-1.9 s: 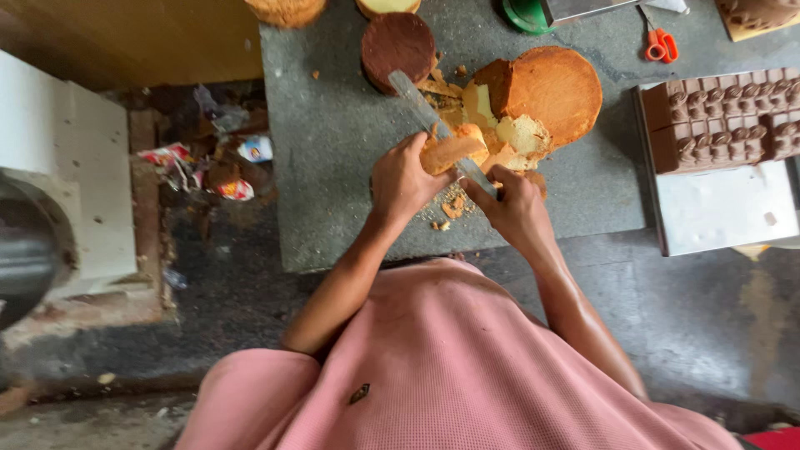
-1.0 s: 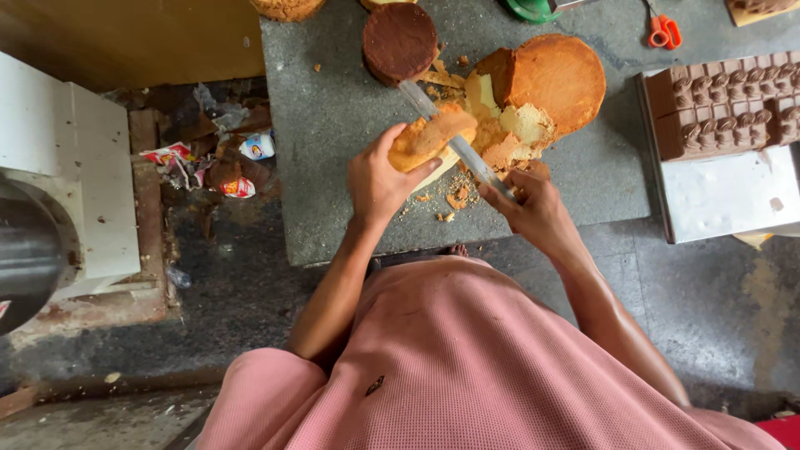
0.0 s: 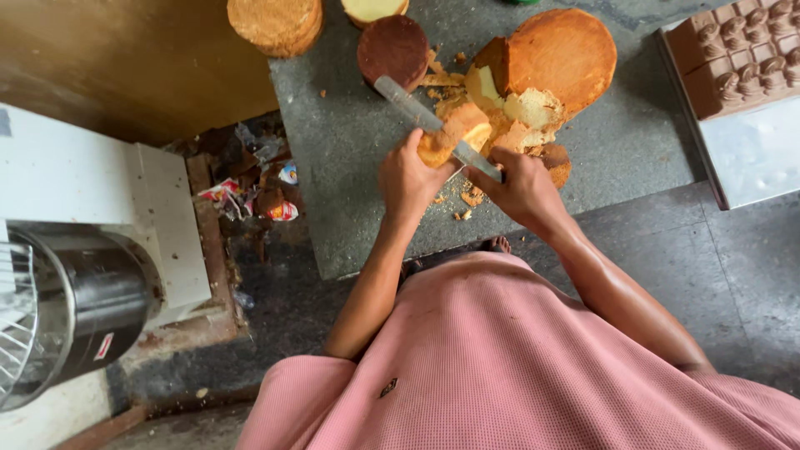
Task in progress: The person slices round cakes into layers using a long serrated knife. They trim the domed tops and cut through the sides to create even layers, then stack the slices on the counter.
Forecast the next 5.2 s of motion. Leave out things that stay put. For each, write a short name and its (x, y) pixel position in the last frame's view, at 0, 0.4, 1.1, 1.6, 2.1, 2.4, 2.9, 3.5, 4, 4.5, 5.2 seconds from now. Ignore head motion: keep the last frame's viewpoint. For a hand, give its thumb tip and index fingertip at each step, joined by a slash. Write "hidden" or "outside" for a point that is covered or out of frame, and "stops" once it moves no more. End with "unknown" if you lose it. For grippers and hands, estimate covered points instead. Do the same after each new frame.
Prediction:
long serrated knife: (450, 141) (474, 139) (468, 131) (470, 143) (465, 163) (475, 153) (509, 141) (522, 143) (474, 161) (477, 169) (490, 175)
round yellow sponge cake: (454, 135) (448, 134) (465, 133) (463, 127) (464, 129) (459, 136) (443, 154) (400, 183) (376, 198) (381, 217) (409, 198)
left hand: (460, 162)/(431, 138) (452, 156)/(414, 124) (474, 157)/(436, 127) (467, 151)/(437, 125) (474, 147)/(429, 128) (463, 168)/(426, 141) (453, 182)/(408, 143) (400, 215)/(363, 171) (355, 219)/(344, 199) (333, 242)/(349, 222) (367, 204)/(376, 187)
right hand: (469, 172)/(492, 174) (494, 182)/(513, 187) (488, 172)/(505, 172) (493, 183)/(513, 183) (491, 201)/(517, 204) (499, 195)/(514, 205) (531, 186)/(518, 202) (533, 180)/(518, 195) (493, 192)/(487, 190) (503, 201)/(502, 197) (513, 215)/(517, 207)

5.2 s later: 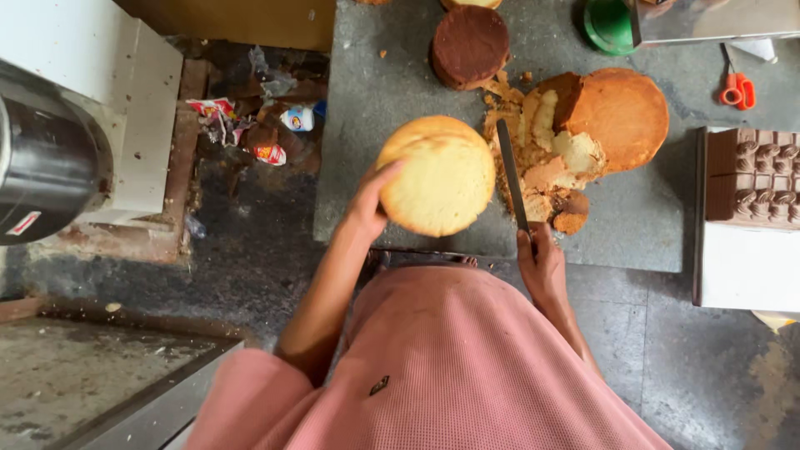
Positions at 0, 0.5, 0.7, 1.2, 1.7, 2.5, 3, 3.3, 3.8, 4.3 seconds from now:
long serrated knife: (515, 188) (521, 170) (528, 160) (536, 142) (507, 162) (491, 147) (488, 147) (489, 173) (477, 162) (474, 174)
round yellow sponge cake: (435, 176) (427, 161) (434, 165) (447, 163) (455, 165) (456, 158) stops
left hand: (397, 163)/(407, 151) (395, 136)/(363, 115) (410, 140)/(388, 131) (478, 172)/(452, 130) (435, 143)/(405, 121) (425, 146)/(413, 129) (425, 146)/(411, 130) (427, 147)/(412, 131) (430, 151)/(413, 134) (433, 152)/(417, 135)
right hand: (520, 233)/(526, 227) (524, 227)/(541, 212) (530, 219)/(542, 209) (526, 216)/(534, 220) (523, 216)/(527, 226) (504, 201)/(510, 225) (502, 207)/(507, 229) (498, 222)/(502, 245) (490, 207)/(492, 228) (486, 217)/(489, 239)

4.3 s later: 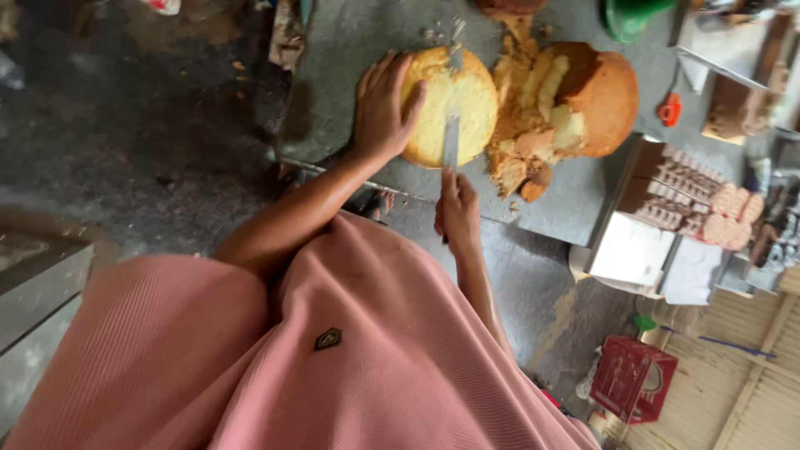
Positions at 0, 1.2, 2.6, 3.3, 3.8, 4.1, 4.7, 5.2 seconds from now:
long serrated knife: (451, 130) (432, 134) (527, 141) (490, 134) (483, 136) (457, 144) (464, 155) (449, 165)
round yellow sponge cake: (446, 108) (447, 115) (430, 102) (412, 97) (422, 100) (409, 106) (418, 98) (412, 100)
left hand: (424, 90)/(409, 59) (424, 94)/(408, 61) (444, 97)/(424, 35) (459, 109)/(461, 48) (450, 91)/(448, 34) (440, 66)/(433, 32) (449, 61)/(446, 35) (438, 65)/(444, 41)
right hand: (449, 182)/(443, 205) (428, 186)/(422, 212) (510, 194)/(495, 213) (475, 196)/(463, 219) (470, 198)/(462, 224) (450, 196)/(442, 218) (453, 214)/(441, 234) (444, 213)/(435, 236)

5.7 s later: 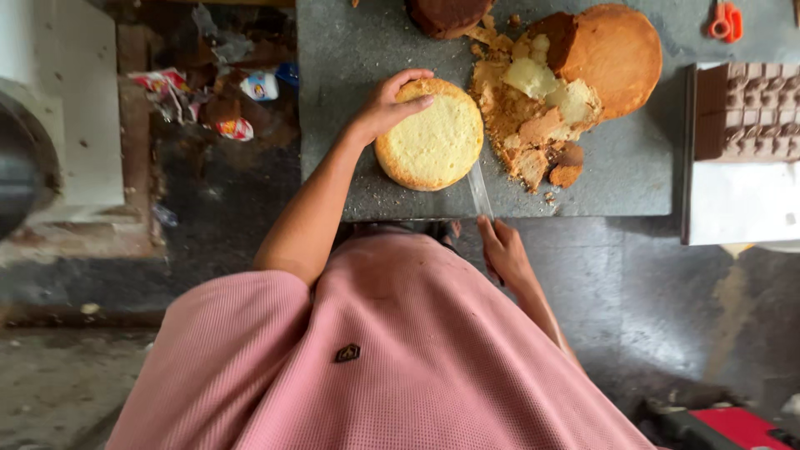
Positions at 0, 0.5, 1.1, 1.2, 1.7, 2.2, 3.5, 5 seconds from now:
long serrated knife: (478, 183) (464, 192) (450, 193) (457, 200) (455, 192) (451, 187) (441, 217) (492, 200)
round yellow sponge cake: (429, 134) (432, 139) (438, 135) (438, 133) (448, 125) (452, 125) (442, 162) (428, 161)
yellow sponge layer with golden rim: hidden hidden hidden hidden hidden hidden (446, 119) (402, 41)
left hand: (434, 103)/(432, 77) (437, 106)/(430, 84) (428, 113)/(410, 85) (427, 112)/(409, 87) (421, 124)/(399, 95) (418, 139)/(371, 98) (429, 105)/(405, 86) (459, 138)/(444, 105)
right hand: (482, 213)/(484, 240) (464, 206)/(467, 233) (454, 199)/(457, 224) (456, 214)/(463, 240) (453, 204)/(467, 232) (456, 203)/(468, 230) (475, 249)/(477, 252) (507, 243)/(496, 260)

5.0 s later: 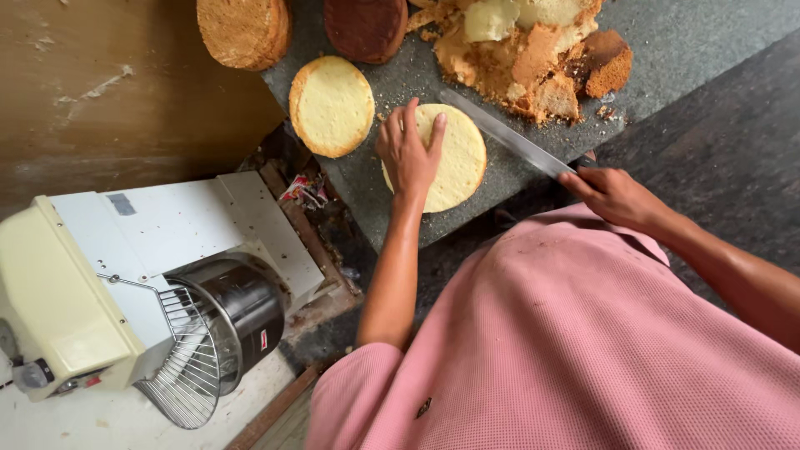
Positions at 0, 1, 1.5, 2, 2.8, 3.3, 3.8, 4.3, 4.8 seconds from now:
long serrated knife: (519, 144) (494, 161) hidden hidden (385, 114) (376, 129) (472, 176) (466, 214) (464, 174)
round yellow sponge cake: (435, 157) (429, 149) (427, 143) (402, 140) (395, 154) (393, 155) (374, 175) stops
pale yellow sponge layer: hidden hidden hidden hidden hidden hidden hidden (344, 181) (199, 163)
left hand: (440, 120)/(412, 102) (430, 104)/(404, 104) (428, 104)/(401, 97) (393, 131)/(370, 120) (465, 109)/(420, 87) (469, 105)/(427, 81) (428, 140)/(373, 136) (443, 135)/(398, 124) (303, 93)/(277, 83)
right hand: (561, 177)/(572, 195) (510, 175)/(523, 192) (490, 172)/(510, 193) (475, 166)/(501, 184) (492, 171)/(521, 191) (488, 172)/(517, 189) (484, 182)/(517, 193) (489, 217)/(521, 225) (515, 203)/(533, 212)

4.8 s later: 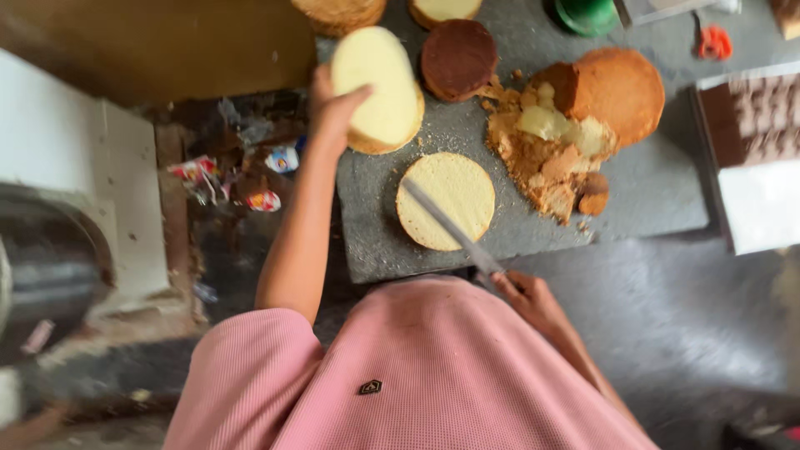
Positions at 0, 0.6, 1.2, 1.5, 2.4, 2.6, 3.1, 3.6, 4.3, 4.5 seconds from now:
long serrated knife: (459, 235) (519, 156) (499, 130) (532, 137) (575, 150) (538, 152) (535, 157) (574, 183) (462, 186) (412, 201)
round yellow sponge cake: (446, 201) (446, 201) (459, 176) (440, 152) (327, 83) (336, 89) (342, 52) (350, 49) stops
yellow sponge layer with golden rim: (390, 138) (390, 138) (390, 138) (390, 138) (390, 138) (390, 138) (363, 96) (344, 120) stops
pale yellow sponge layer: (374, 84) (439, 69) (439, 69) (439, 69) (439, 69) (439, 69) (371, 88) (342, 114) stops
round dark chocolate cake: (458, 59) (458, 59) (458, 59) (458, 59) (458, 59) (458, 59) (458, 59) (433, 48) (383, 35) (334, 68)
left hand: (369, 90)/(348, 67) (332, 110)/(307, 96) (446, 172)/(416, 159) (417, 159)/(402, 151) (296, 79)/(287, 74) (302, 118)/(285, 132) (330, 60)/(355, 95) (420, 51)/(409, 72) (348, 45)/(352, 50) (293, 93)/(310, 85)
right hand: (496, 278)/(500, 293) (531, 225)/(526, 248) (515, 197)/(518, 224) (534, 202)/(528, 223) (563, 221)/(550, 242) (547, 220)/(536, 234) (551, 225)/(548, 249) (576, 251)/(568, 276) (500, 244)/(504, 234) (460, 239)/(463, 235)

